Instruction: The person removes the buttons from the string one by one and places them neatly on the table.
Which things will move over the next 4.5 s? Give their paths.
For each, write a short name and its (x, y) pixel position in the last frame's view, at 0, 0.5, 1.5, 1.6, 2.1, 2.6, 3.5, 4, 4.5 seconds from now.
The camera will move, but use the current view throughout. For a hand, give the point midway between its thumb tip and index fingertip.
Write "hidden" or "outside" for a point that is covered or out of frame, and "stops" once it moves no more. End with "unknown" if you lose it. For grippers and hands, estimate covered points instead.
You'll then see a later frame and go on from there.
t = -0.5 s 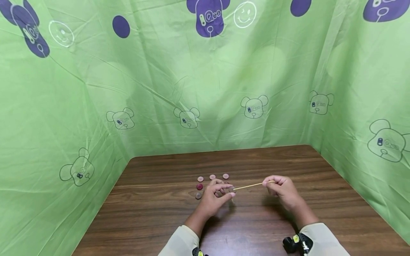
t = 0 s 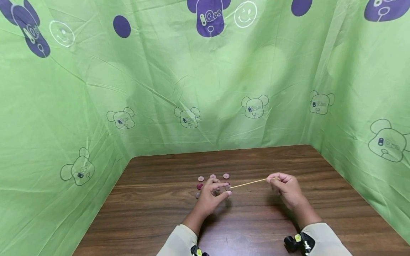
yellow string: (252, 183) (255, 180) (273, 181) stops
left hand: (229, 191) (227, 190) (228, 192) (228, 193) (227, 195) (228, 196) (228, 196) (224, 189) (213, 186)
right hand: (269, 181) (275, 178) (279, 176) (279, 176) (279, 175) stops

